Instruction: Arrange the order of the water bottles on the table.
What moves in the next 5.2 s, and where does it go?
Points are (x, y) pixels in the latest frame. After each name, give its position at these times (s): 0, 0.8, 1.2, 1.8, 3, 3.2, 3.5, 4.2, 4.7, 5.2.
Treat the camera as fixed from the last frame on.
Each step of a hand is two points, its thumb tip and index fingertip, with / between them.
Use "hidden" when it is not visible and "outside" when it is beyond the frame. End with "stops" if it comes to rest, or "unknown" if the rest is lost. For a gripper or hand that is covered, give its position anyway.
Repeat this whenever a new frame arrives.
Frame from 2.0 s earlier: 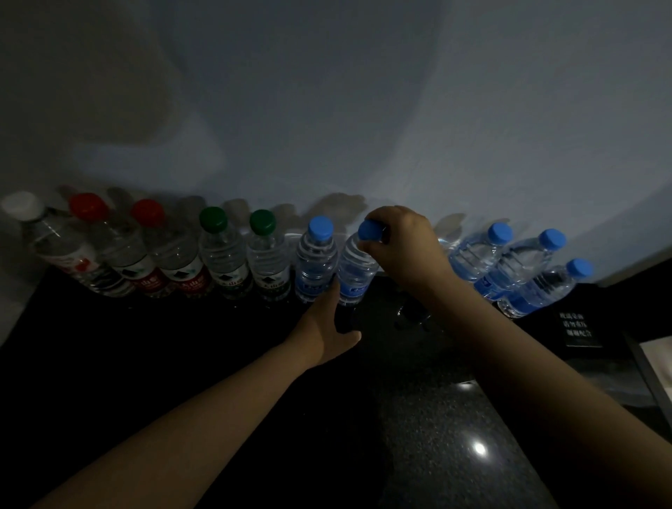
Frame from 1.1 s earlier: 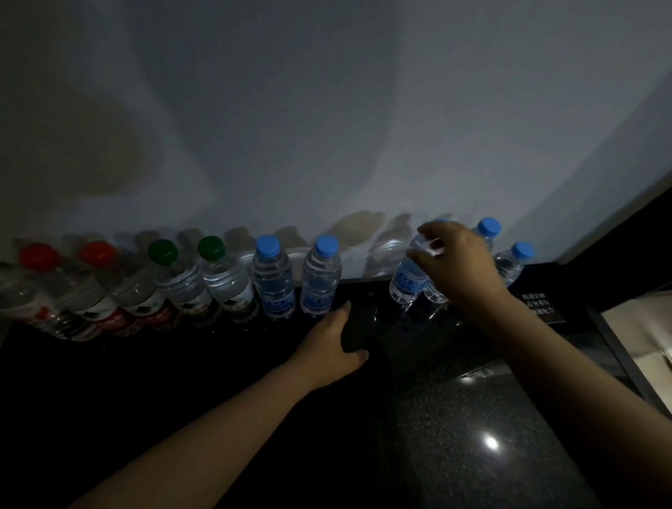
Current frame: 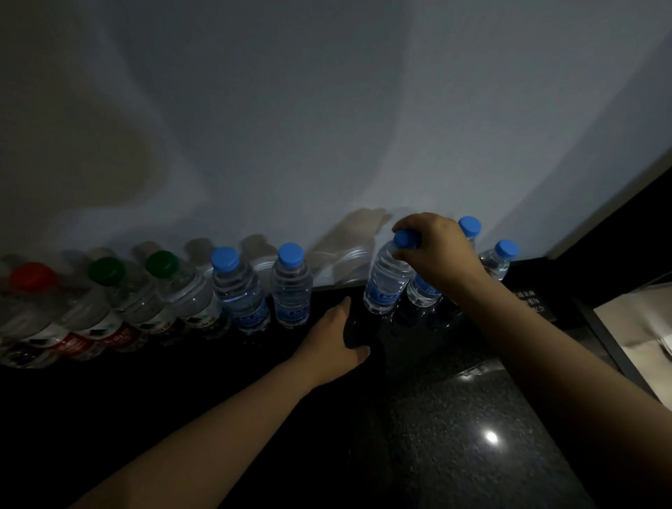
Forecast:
blue-capped water bottle: (390, 274) (390, 272) (377, 277) (333, 282) stops
blue-capped water bottle: (435, 275) (435, 275) (435, 275) (435, 275) (435, 275) (435, 275) (450, 267) (440, 266) stops
left hand: (371, 350)/(346, 292) (391, 330)/(367, 276) (384, 339)/(359, 281) (348, 344)/(315, 291) (366, 362)/(345, 309) (385, 363)/(362, 309) (400, 358)/(377, 304) (401, 351)/(378, 298) (404, 349)/(383, 297) (407, 341)/(385, 290)
right hand: (398, 250)/(395, 225) (393, 244)/(400, 230) (376, 248)/(383, 231) (327, 255)/(336, 236) (400, 261)/(407, 234) (441, 248)/(454, 226) (451, 237)/(472, 208) (454, 238)/(452, 217) (441, 234)/(455, 215) (443, 234)/(449, 222)

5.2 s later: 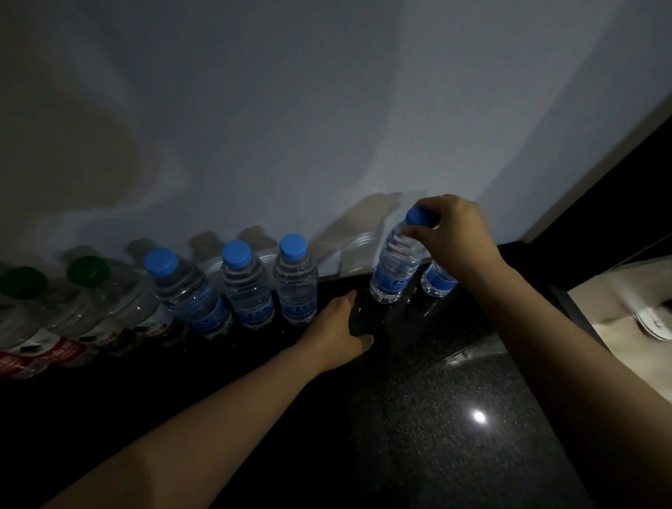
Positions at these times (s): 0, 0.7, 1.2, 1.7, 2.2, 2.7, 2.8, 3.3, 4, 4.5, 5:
blue-capped water bottle: (398, 259) (401, 258) (379, 260) (345, 273) (336, 275) (339, 274) stops
small blue-capped water bottle: (441, 277) (441, 277) (441, 277) (441, 277) (441, 277) (441, 277) (441, 277) (441, 277) (441, 277) (474, 262) (475, 258)
left hand: (374, 338)/(352, 285) (401, 325)/(377, 270) (389, 329)/(359, 273) (363, 344)/(329, 286) (355, 345)/(321, 290) (356, 345)/(321, 288) (356, 345)/(321, 288) (356, 354)/(327, 303) (398, 363)/(377, 304) (422, 342)/(403, 288) (453, 318)/(436, 261)
right hand: (406, 223)/(412, 209) (407, 227)/(410, 210) (382, 227)/(386, 208) (345, 241)/(348, 222) (332, 245)/(337, 227) (337, 245)/(341, 226) (338, 244)/(341, 224) (346, 249)/(356, 208) (474, 264)/(480, 242) (476, 242)/(467, 218) (471, 238)/(469, 219)

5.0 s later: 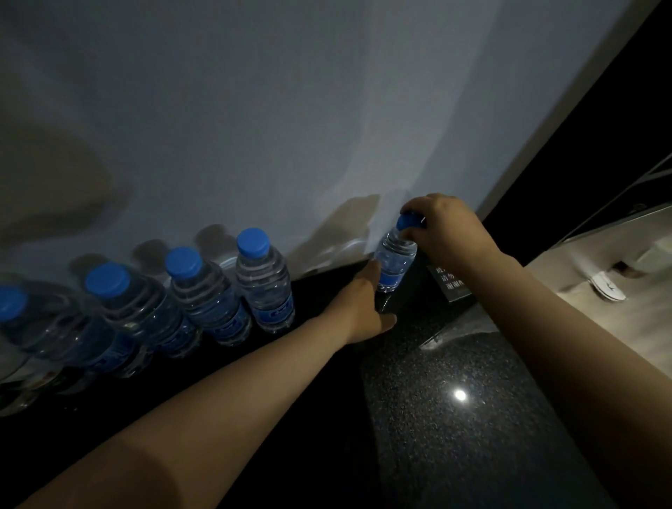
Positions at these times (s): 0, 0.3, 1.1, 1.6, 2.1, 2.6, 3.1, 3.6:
small blue-capped water bottle: (396, 255) (393, 257) (394, 260) (394, 259) (393, 258) (381, 266) (325, 283) (309, 286)
left hand: (397, 317)/(377, 256) (394, 313)/(377, 250) (397, 320)/(377, 255) (396, 323)/(375, 260) (396, 323)/(375, 261) (388, 335)/(363, 268) (351, 355)/(314, 289) (340, 355)/(300, 294)
right hand: (407, 228)/(404, 207) (394, 231)/(404, 211) (408, 234)/(399, 210) (403, 237)/(403, 206) (405, 235)/(403, 211) (394, 241)/(386, 220) (342, 257)/(324, 235) (326, 263)/(307, 235)

